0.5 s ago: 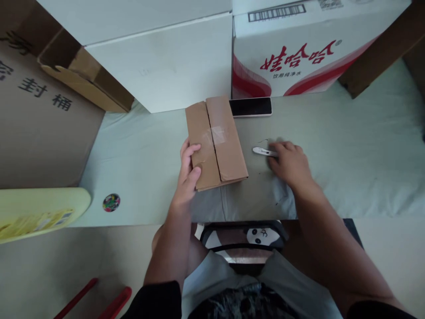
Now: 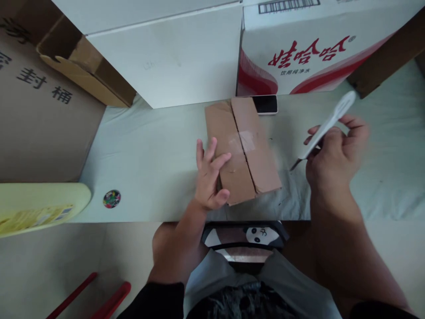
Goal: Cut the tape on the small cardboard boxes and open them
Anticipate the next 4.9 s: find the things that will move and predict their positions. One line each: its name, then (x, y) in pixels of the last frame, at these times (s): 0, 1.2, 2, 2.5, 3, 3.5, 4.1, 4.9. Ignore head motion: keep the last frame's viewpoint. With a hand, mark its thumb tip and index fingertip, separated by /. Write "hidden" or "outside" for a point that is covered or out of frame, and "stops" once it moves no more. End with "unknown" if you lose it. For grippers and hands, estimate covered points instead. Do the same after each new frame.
small brown cardboard box: (243, 151) (253, 160) stops
white utility knife: (325, 128) (319, 182) (310, 180) (306, 179) (302, 180) (303, 185) (307, 191) (311, 195)
left hand: (228, 195)/(230, 156) (239, 200)/(245, 168) (239, 197)/(244, 168) (239, 196)/(243, 168) stops
right hand: (320, 131)/(332, 122) (274, 179)/(274, 176) unknown

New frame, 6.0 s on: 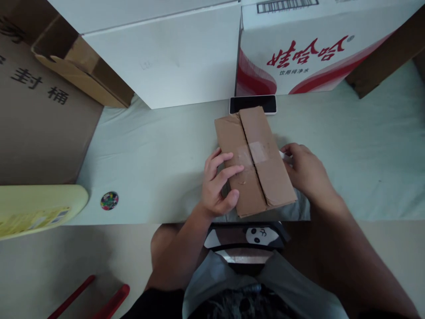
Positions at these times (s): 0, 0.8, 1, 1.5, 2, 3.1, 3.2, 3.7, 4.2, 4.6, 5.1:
small brown cardboard box: (254, 161) (227, 164) (227, 163) (230, 161) (233, 153) (238, 155) stops
white utility knife: (286, 157) (303, 160) stops
left hand: (237, 193)/(241, 169) (199, 164)/(193, 176) (202, 166)/(190, 177) (197, 164)/(192, 163) (199, 158)/(198, 156) (206, 159)/(202, 156) stops
right hand: (280, 161)/(277, 154) (262, 170)/(259, 170) (257, 169)/(259, 165) (250, 168)/(258, 154) (253, 164)/(256, 143) (265, 158)/(265, 149) stops

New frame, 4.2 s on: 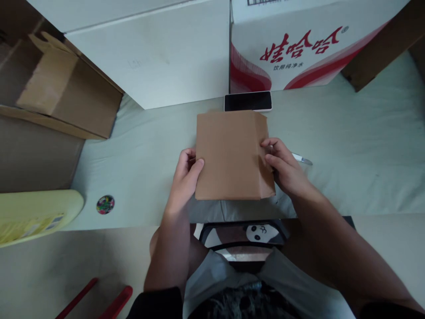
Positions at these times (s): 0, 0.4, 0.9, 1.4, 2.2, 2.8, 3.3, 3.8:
small brown cardboard box: (234, 155) (234, 155) (234, 155) (234, 155) (237, 154) (245, 143) (230, 141) (233, 124)
left hand: (202, 159)/(199, 157) (203, 160)/(199, 157) (203, 159)/(200, 156) (203, 159)/(200, 156) (205, 159)/(201, 157) (221, 200)/(209, 143) (183, 160)/(194, 147) (165, 162)/(184, 145)
right hand: (262, 158)/(262, 148) (261, 158)/(262, 149) (261, 157)/(263, 148) (260, 157)/(264, 148) (259, 159)/(268, 147) (274, 143)/(279, 140) (259, 154)/(262, 139) (255, 167)/(265, 150)

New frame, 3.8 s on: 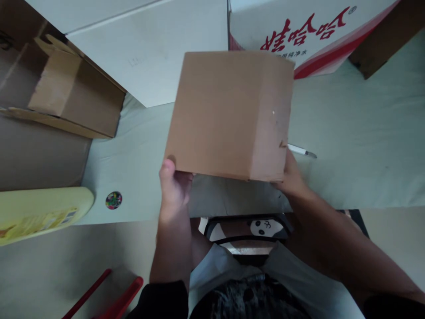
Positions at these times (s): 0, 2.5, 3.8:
small brown cardboard box: (232, 117) (246, 177) (245, 178)
white utility knife: (297, 150) hidden (322, 208)
left hand: (166, 156)/(185, 141) (216, 182)/(221, 183) (215, 179)/(222, 181)

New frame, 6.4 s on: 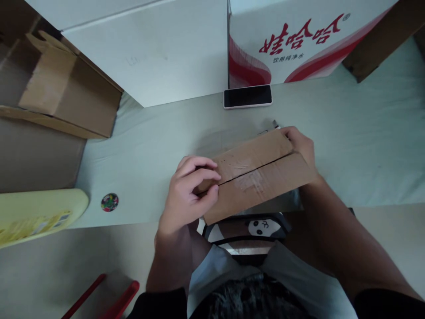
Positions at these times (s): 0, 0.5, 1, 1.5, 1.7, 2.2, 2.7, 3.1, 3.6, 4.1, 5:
small brown cardboard box: (254, 174) (252, 178) (239, 165) (242, 167) (246, 170) (244, 169) (242, 174) (240, 172) (212, 134) (217, 125) (234, 125)
white utility knife: (276, 126) (267, 122) (267, 122) (267, 122) (267, 122) (267, 122) (267, 122) (267, 122) (267, 122) hidden hidden
left hand: (212, 180)/(219, 181) (209, 189)/(216, 191) (197, 172)/(198, 171) (210, 180)/(209, 172) (219, 191)/(217, 175) (214, 181)/(215, 171) (194, 168)/(201, 170) (200, 167)/(197, 172) (160, 155)/(175, 157) (167, 154)/(175, 153) (189, 149)/(182, 150)
right hand: (273, 144)/(277, 138) (279, 143)/(275, 133) (306, 137)/(279, 136) (300, 150)/(278, 132) (303, 155)/(281, 131) (292, 157)/(279, 149) (288, 159)/(278, 150) (297, 158)/(279, 147) (289, 134)/(283, 132) unknown

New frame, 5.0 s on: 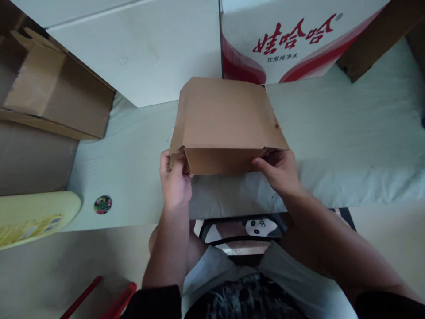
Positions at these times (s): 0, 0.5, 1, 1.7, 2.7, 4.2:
small brown cardboard box: (227, 127) (227, 130) (227, 130) (226, 130) (221, 132) (218, 134)
left hand: (182, 152)/(175, 153) (192, 165)/(193, 157) (188, 159)/(189, 155) (187, 159)/(190, 149) (180, 159)/(180, 152) (181, 165)/(183, 165)
right hand: (250, 158)/(260, 155) (250, 158)/(259, 141) (253, 154)/(260, 142) (248, 159)/(252, 148) (250, 158)/(257, 153) (270, 141)/(263, 139)

